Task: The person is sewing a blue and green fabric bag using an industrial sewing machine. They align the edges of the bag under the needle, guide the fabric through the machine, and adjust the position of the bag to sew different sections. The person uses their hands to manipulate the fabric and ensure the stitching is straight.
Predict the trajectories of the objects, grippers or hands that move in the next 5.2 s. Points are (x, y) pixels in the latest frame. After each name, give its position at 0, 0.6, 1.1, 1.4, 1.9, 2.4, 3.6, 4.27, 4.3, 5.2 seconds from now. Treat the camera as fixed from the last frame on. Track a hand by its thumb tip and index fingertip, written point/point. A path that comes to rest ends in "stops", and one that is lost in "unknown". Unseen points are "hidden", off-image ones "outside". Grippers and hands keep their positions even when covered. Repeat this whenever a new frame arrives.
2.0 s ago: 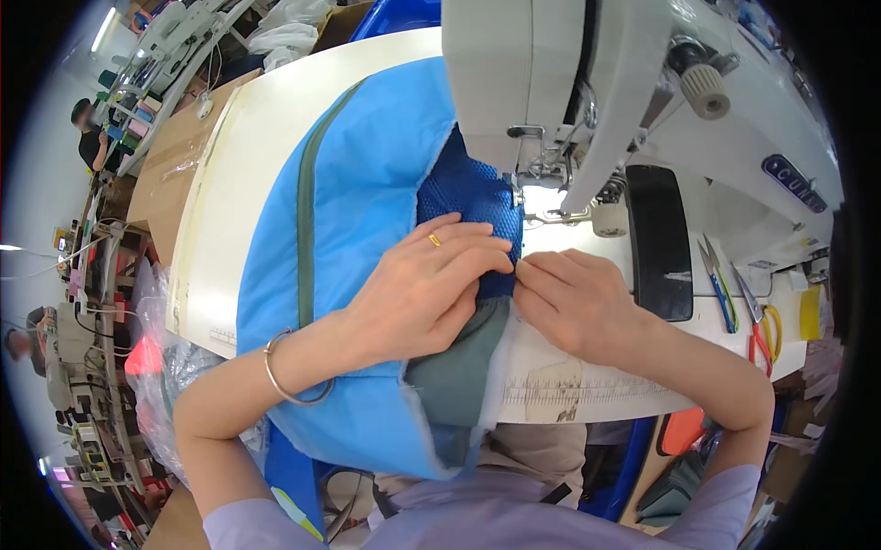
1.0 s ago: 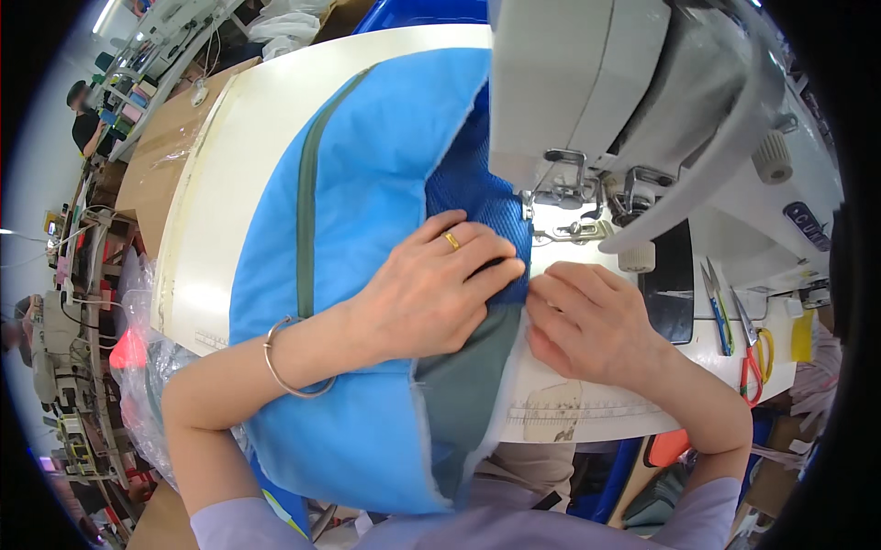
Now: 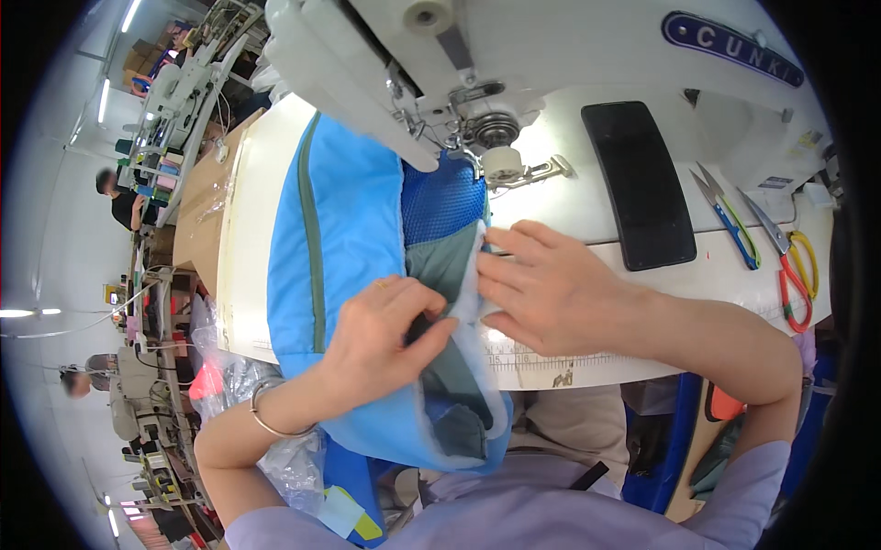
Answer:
blue and green fabric bag: (383, 268) (378, 259) (369, 259) (369, 262) (369, 248) (379, 275) (386, 306) (386, 281) (382, 290) (375, 325)
left hand: (444, 325)/(432, 315) (443, 332)/(424, 325) (458, 292)/(475, 254) (453, 290)/(487, 245) (462, 257)/(491, 209) (441, 384)/(432, 368) (431, 201)/(409, 157) (451, 364)/(457, 364) (449, 376)/(454, 373) (461, 206)/(488, 205)
right hand: (490, 318)/(490, 280) (489, 297)/(485, 252) (513, 331)/(506, 304) (513, 326)/(508, 306) (516, 304)/(501, 275) (522, 432)/(505, 421) (428, 435)/(427, 423) (425, 485)/(436, 477) (425, 485)/(437, 478) (439, 469)/(453, 474)

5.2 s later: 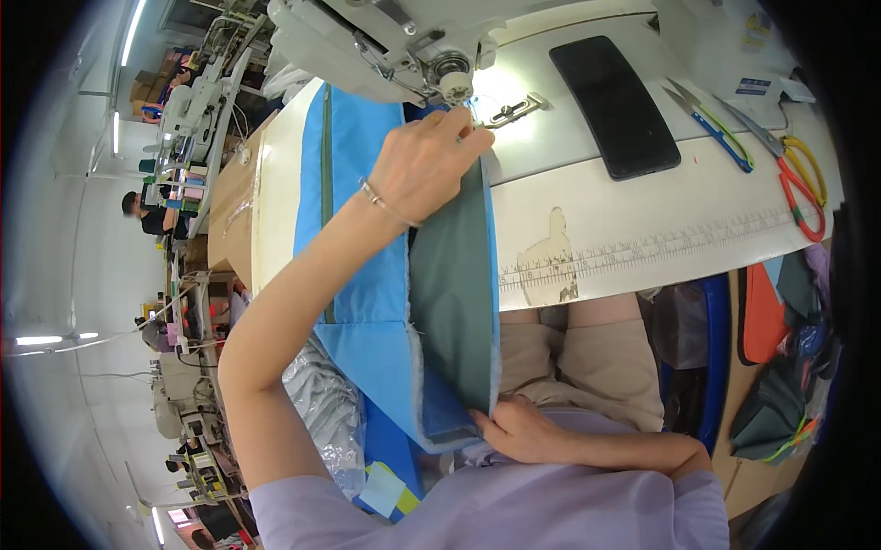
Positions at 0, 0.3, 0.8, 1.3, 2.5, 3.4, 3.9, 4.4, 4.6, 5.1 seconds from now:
blue and green fabric bag: (392, 268) (399, 270) (384, 241) (382, 216) (389, 203) (371, 189) (409, 243) (377, 325) (397, 304) (382, 345)
left hand: (456, 154)/(481, 149) (467, 162)/(476, 167) (473, 223)/(488, 186) (472, 203)/(485, 165) (463, 176)/(477, 139) (427, 186)/(447, 147) (348, 321)/(375, 324) (306, 386)/(306, 345) (356, 322)/(357, 291) (357, 219)/(356, 196)
right hand: (467, 417)/(483, 424) (470, 419)/(487, 429) (486, 416)/(496, 414) (528, 325)/(503, 291) (527, 295)/(501, 271) (529, 285)/(495, 260) (488, 399)/(507, 361) (470, 453)/(462, 432) (475, 451)/(478, 440) (460, 525)/(475, 518)

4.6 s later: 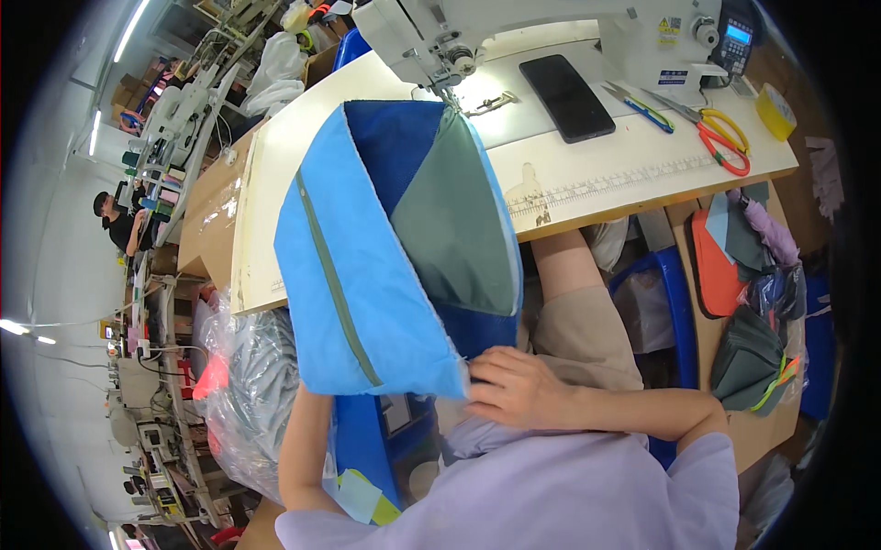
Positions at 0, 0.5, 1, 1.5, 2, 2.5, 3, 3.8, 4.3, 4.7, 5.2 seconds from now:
blue and green fabric bag: (392, 254) (382, 281) (399, 237) (356, 247) (381, 225) (395, 229) (394, 268) (403, 264) (388, 194) (408, 223) (389, 184)
left hand: (351, 275)/(350, 251) (355, 189)/(353, 173) (348, 119)/(348, 115) (258, 141)/(266, 139) (233, 104)/(256, 98) (435, 108)/(421, 109) (449, 203)/(463, 197) (445, 196)/(459, 163) (469, 205)/(479, 171) (454, 163)/(469, 144) (466, 217)/(476, 167)
right hand: (470, 407)/(472, 392) (477, 470)/(491, 456) (478, 396)/(457, 396) (456, 422)/(437, 418) (469, 364)/(457, 358) (430, 345)/(431, 345) (431, 378)/(430, 376) (462, 387)/(453, 380) (495, 384)/(486, 373) (488, 342)/(483, 336) (471, 337)/(464, 324)

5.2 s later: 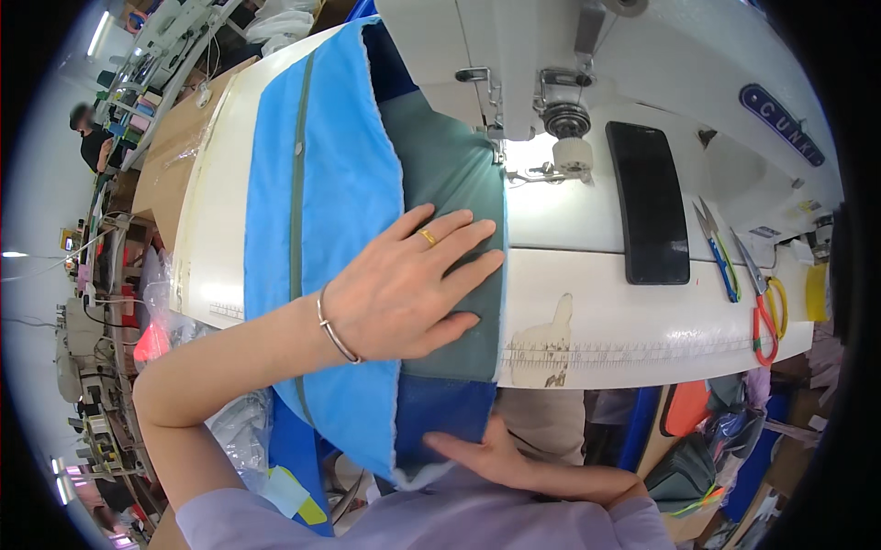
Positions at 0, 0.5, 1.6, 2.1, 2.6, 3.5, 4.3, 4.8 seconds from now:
blue and green fabric bag: (369, 227) (375, 244) (349, 258) (315, 279) (338, 276) (347, 236) (347, 219) (344, 207)
left hand: (460, 316)/(497, 257) (463, 351)/(497, 301) (245, 289)/(233, 237) (184, 308)/(192, 284) (472, 312)/(482, 274) (455, 305)/(480, 255) (452, 254)/(499, 232) (432, 301)/(468, 234)
right hand: (425, 438)/(421, 415) (413, 459)/(402, 434) (455, 370)/(476, 337) (382, 490)/(364, 471) (399, 475)/(387, 454) (443, 435)/(433, 414) (473, 411)/(457, 393) (480, 380)/(468, 351)

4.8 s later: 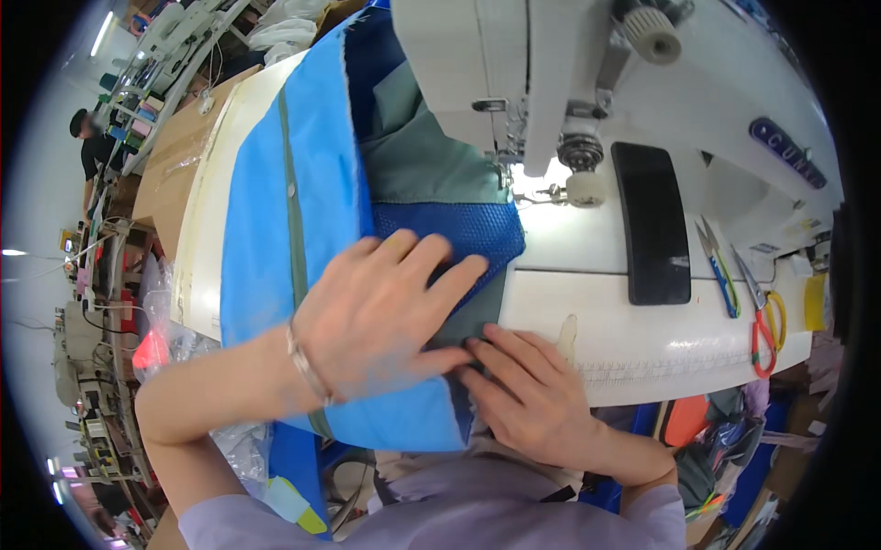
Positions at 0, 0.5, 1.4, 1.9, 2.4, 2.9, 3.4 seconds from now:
blue and green fabric bag: (351, 227) (357, 228) (370, 317) (352, 293) (355, 267) (368, 333) (354, 297)
left hand: (438, 320)/(474, 255) (376, 275)/(392, 234) (362, 323)/(391, 252) (375, 473)/(384, 463) (474, 324)/(493, 317) (455, 254)/(484, 253) (444, 412)/(452, 407)
right hand: (484, 396)/(472, 369) (495, 302)/(498, 259) (406, 435)/(432, 411) (416, 483)/(414, 465) (420, 491)/(413, 460) (425, 500)/(419, 475) (415, 505)/(410, 477)

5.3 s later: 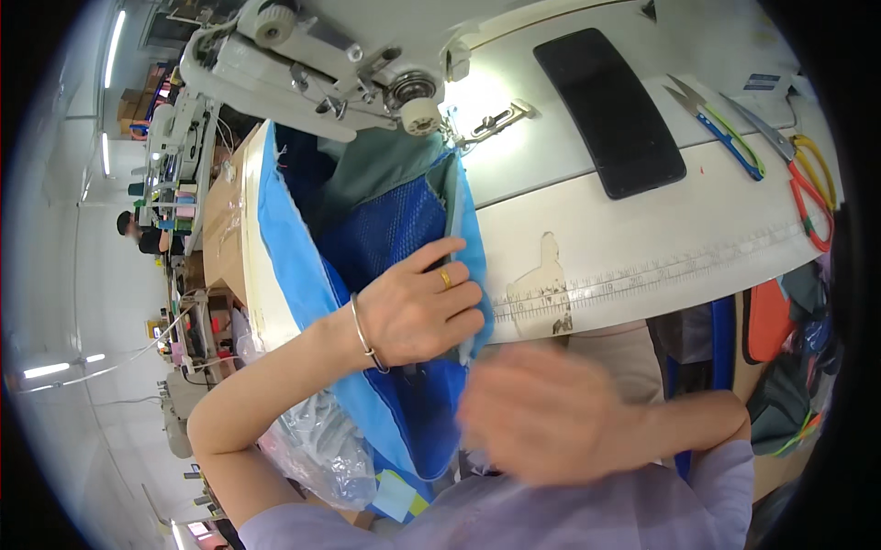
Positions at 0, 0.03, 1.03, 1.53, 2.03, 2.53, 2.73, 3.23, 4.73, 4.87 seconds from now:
blue and green fabric bag: (365, 268) (364, 272) (354, 258) (355, 263) (372, 281) (373, 279) (374, 274) (375, 281) (354, 237) (354, 235)
left hand: (454, 329)/(452, 321) (453, 333)/(453, 325) (463, 235)/(465, 228) (477, 272)/(490, 253) (469, 336)/(499, 310) (463, 332)/(492, 309) (479, 323)/(488, 310) (473, 358)/(488, 336) (469, 268)/(457, 220) (476, 267)/(467, 203)
right hand: (487, 433)/(471, 416) (502, 405)/(487, 382) (537, 347)/(519, 305) (534, 354)/(521, 321) (536, 371)/(526, 346) (536, 365)/(527, 347) (536, 364)/(528, 346) (534, 360)/(518, 337) (501, 357)/(485, 327) (508, 356)/(493, 330)

